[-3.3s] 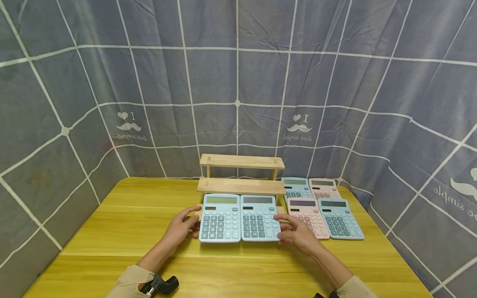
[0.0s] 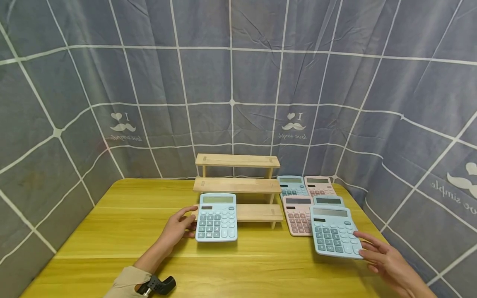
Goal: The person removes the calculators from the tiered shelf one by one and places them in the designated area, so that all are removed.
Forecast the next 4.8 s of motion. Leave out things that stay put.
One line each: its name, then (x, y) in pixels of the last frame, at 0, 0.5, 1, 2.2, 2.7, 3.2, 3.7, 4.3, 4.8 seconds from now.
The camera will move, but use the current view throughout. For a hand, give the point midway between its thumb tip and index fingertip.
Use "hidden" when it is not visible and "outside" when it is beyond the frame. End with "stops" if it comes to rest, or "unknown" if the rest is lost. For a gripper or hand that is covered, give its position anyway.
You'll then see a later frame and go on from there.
light blue calculator: (335, 232) (350, 242) (354, 248) stops
right hand: (355, 241) (371, 252) (376, 257) (370, 257) (369, 259) (369, 257) (364, 242) (338, 228) (315, 220)

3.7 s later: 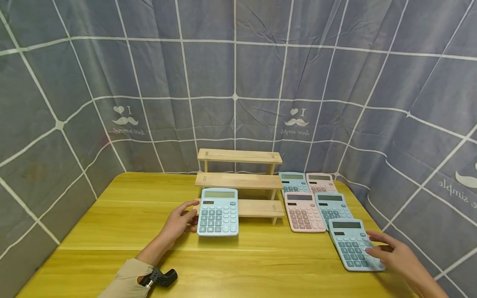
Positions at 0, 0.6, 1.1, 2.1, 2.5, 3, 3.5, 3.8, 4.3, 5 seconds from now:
right hand: (364, 239) (339, 225) (316, 217) (266, 214) (250, 216) (241, 218) (236, 221) (233, 223) stops

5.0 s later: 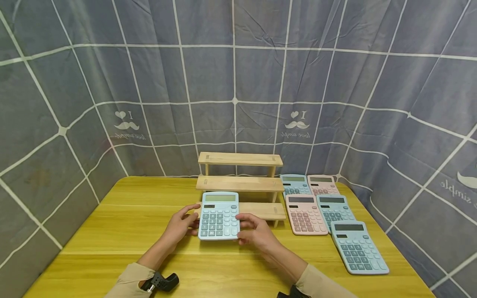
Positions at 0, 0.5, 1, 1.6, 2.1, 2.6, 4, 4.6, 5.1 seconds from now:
light blue calculator: (219, 216) (221, 218) (226, 218) (233, 219) (242, 220) (251, 224) (276, 234) (288, 240) (299, 243)
right hand: (234, 228) (235, 229) (240, 229) (249, 230) (257, 232) (266, 235) (293, 245) (306, 251) (316, 254)

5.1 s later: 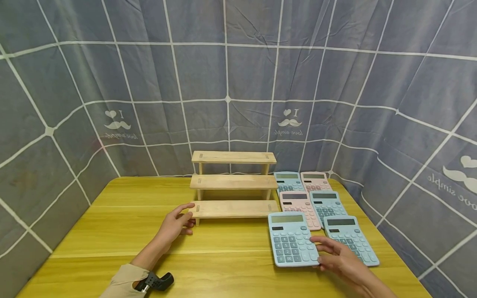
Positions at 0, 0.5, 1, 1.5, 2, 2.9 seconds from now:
light blue calculator: (293, 239) (300, 241) (306, 243) (311, 243) (311, 243) hidden
right hand: (309, 249) (317, 252) (322, 254) (330, 257) (332, 259) unknown

